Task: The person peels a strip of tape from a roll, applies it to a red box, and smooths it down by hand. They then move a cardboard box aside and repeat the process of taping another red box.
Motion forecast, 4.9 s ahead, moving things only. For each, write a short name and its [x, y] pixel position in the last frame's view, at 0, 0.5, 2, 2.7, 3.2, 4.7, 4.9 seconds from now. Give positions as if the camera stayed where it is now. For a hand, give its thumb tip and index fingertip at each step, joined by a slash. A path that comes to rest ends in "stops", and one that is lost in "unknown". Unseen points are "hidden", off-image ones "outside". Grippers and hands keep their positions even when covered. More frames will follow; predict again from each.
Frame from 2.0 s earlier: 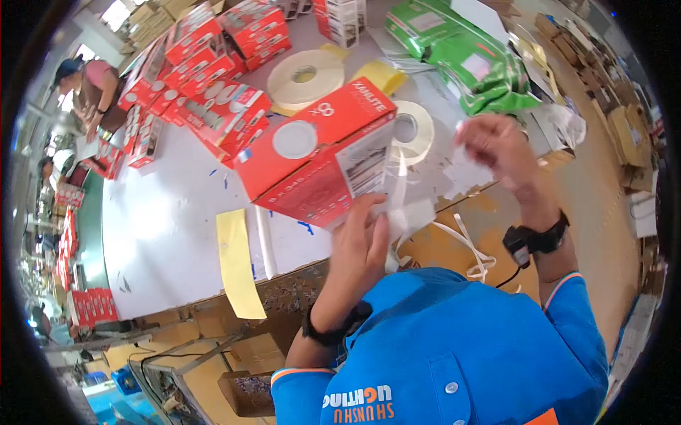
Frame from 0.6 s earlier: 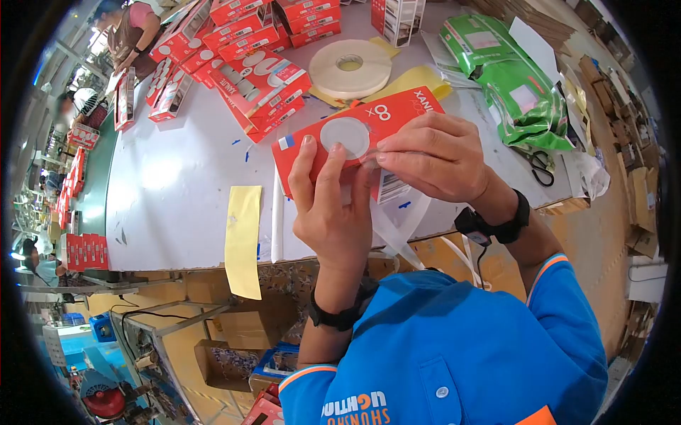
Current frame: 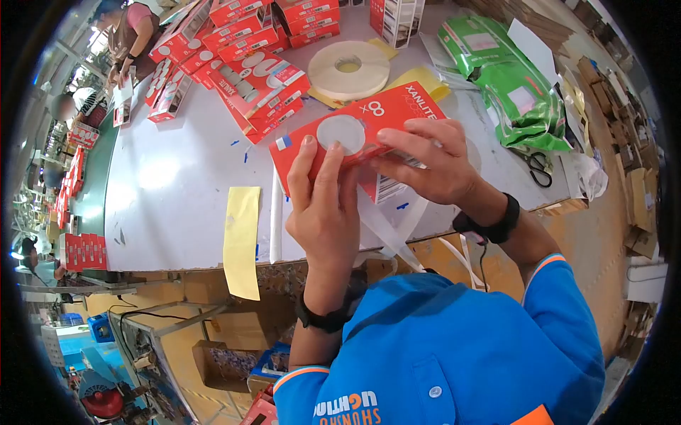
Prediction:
red Xanlite light bulb box: [356, 143] [353, 144] outside outside stops
red Xanlite light bulb box: [309, 6] [309, 6] [309, 6] [309, 6] [301, 6] [272, 159] [265, 149]
white tape backing strip: [385, 228] [384, 218] [334, 174] [333, 182] [334, 184] [342, 229] [338, 230]
left hand: [353, 171]/[338, 148] [352, 173]/[341, 148] [301, 175]/[297, 173] [292, 187]/[291, 188] [310, 186]/[310, 186] [269, 197]/[271, 194] [279, 206]/[267, 194]
right hand: [398, 171]/[390, 164] [411, 148]/[401, 118] outside [337, 8]/[343, 12] outside/[318, 7] [326, 178]/[326, 168] [338, 185]/[337, 150]

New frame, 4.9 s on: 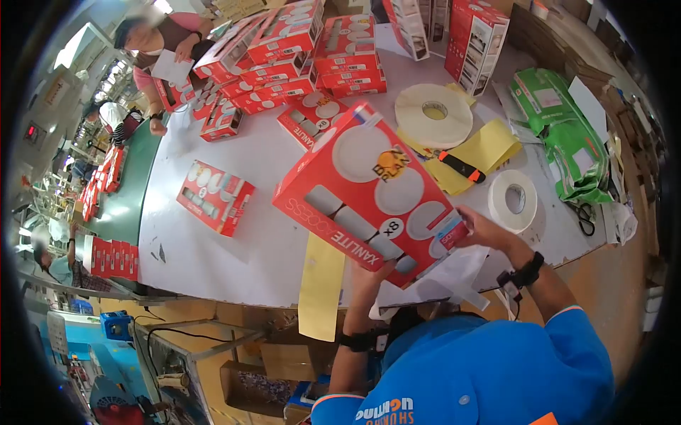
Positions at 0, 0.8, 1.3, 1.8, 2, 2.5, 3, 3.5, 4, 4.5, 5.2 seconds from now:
red Xanlite light bulb box: [370, 197] [437, 222] [516, 272] [502, 246] [476, 241] [456, 243] [461, 232] [463, 231] [466, 235] [469, 239] [467, 109]
white tape backing strip: [452, 287] [476, 308] [481, 303] [452, 302] [475, 320] [433, 307] [449, 297] [443, 310] [450, 315] [460, 332] [427, 306]
left hand: [394, 261]/[378, 246] [439, 282]/[408, 285] [455, 300]/[445, 288] [450, 302]/[447, 291] [457, 331]/[461, 318] [422, 235]/[409, 190] [438, 233]/[425, 201] [437, 238]/[420, 207] [445, 249]/[431, 224] [438, 277]/[404, 253] [392, 249]/[369, 229]
right hand: [452, 244]/[446, 207] [508, 328]/[531, 274] [532, 259]/[536, 218] [533, 236]/[529, 193] [514, 234]/[507, 192] [508, 220]/[481, 207] [486, 222]/[480, 215] [497, 226]/[498, 222] [496, 236]/[498, 227] [514, 240]/[531, 205] [509, 120]/[516, 84]

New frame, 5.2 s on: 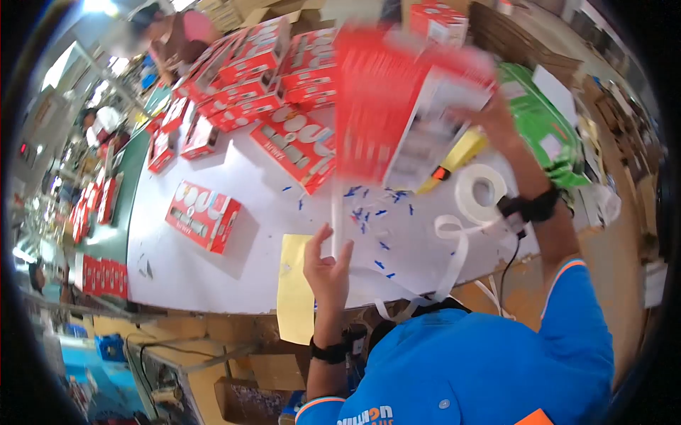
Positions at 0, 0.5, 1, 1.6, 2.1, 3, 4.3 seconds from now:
red Xanlite light bulb box: [410, 106] [413, 40] [410, 46] [399, 58] stops
red Xanlite light bulb box: [203, 216] [203, 216] [203, 216] [200, 214] [211, 203] [392, 198] [461, 201]
white tape backing strip: [388, 297] [365, 299] [278, 293] [250, 281] [263, 287] [437, 281] [439, 292]
left hand: [349, 244]/[326, 227] [314, 268]/[309, 265] [222, 267]/[220, 266] [203, 243]/[204, 245] [232, 255]/[224, 249] [391, 255]/[368, 242] [439, 263]/[440, 244]
right hand: [449, 110]/[454, 75] [412, 31]/[422, 34] [419, 29]/[430, 26] [213, 205]/[221, 201] [262, 222]/[257, 176] [431, 223]/[425, 182] [499, 220]/[492, 179]

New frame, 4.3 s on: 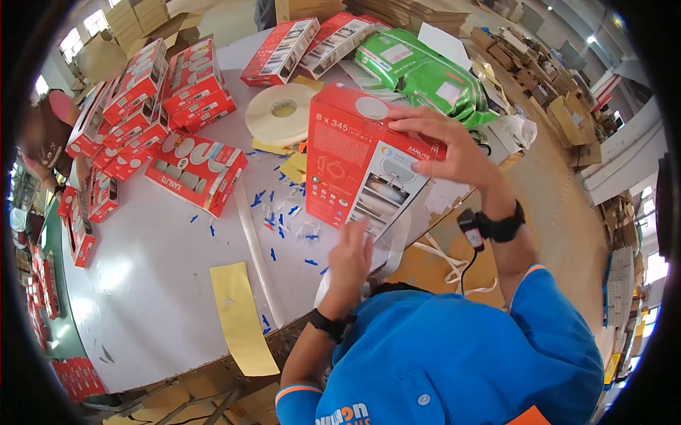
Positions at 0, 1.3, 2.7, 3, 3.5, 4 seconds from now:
red Xanlite light bulb box: [370, 165] [367, 181] [345, 20] [324, 31] stops
red Xanlite light bulb box: [197, 172] [197, 172] [197, 172] [197, 172] [194, 175] [214, 185]
white tape backing strip: [383, 266] [323, 254] [303, 247] [280, 264] [243, 247] [267, 285]
left hand: [371, 238]/[364, 218] [330, 217]/[312, 177] [267, 233]/[261, 234] [233, 236]/[229, 239] [205, 209]/[199, 210] [249, 246]/[237, 237]
right hand: [418, 169]/[396, 129] [412, 210]/[420, 135] [367, 29]/[376, 18] [332, 46]/[329, 40] [213, 169]/[218, 158] [264, 195]/[254, 155]

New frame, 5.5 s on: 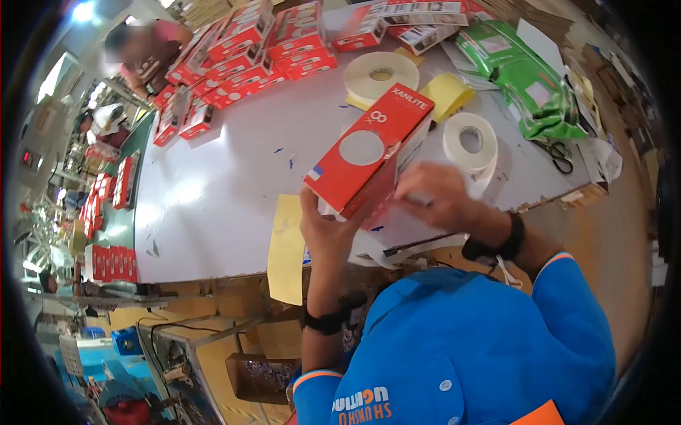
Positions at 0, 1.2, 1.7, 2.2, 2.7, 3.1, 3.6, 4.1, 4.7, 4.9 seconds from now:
white tape backing strip: [415, 228] [484, 202] [409, 254] [425, 248] [466, 208] [519, 209] [550, 206] [557, 199] [556, 178] [558, 177]
left hand: [368, 202]/[322, 177] [354, 193]/[321, 161] [311, 208]/[277, 179] [394, 218]/[394, 204] [432, 184]/[433, 166] [490, 221]/[501, 219] [517, 231]/[519, 237] [518, 226]/[520, 232] [542, 199]/[550, 197] [542, 201]/[548, 203]
right hand: [396, 205]/[403, 197] [500, 101]/[496, 96] [538, 220]/[536, 223] [525, 208]/[521, 208] [482, 196]/[463, 189] [551, 178]/[538, 164] [583, 174]/[572, 166] [594, 162]/[580, 158] [572, 152]/[560, 153] [577, 149]/[562, 157]

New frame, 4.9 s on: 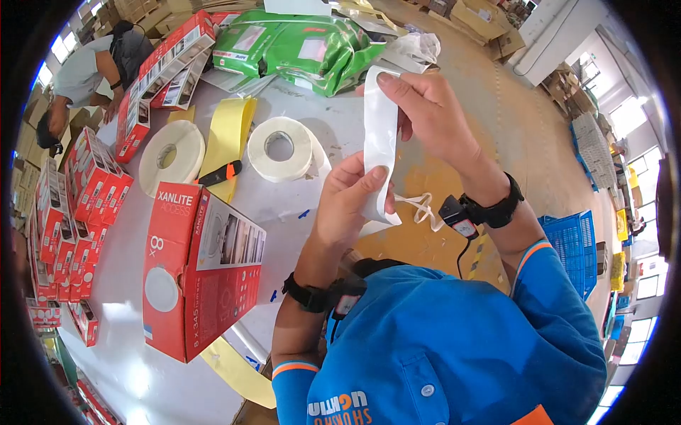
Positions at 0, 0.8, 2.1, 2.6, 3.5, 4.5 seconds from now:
red Xanlite light bulb box: [202, 271] [202, 271] [202, 271] [202, 271] [188, 272] [184, 269]
white tape backing strip: [380, 127] [390, 135] [364, 191] [348, 197] [274, 331] [271, 337]
left hand: [381, 168]/[390, 161] [390, 178]/[400, 168] [366, 183]/[377, 180] [348, 195]/[359, 185] [190, 292]/[163, 306] [188, 290]/[166, 306]
right hand: [380, 82]/[369, 103] [397, 79]/[389, 101] [380, 178]/[378, 168] [355, 171]/[352, 169] [141, 249]/[132, 246] [205, 277]/[188, 285]

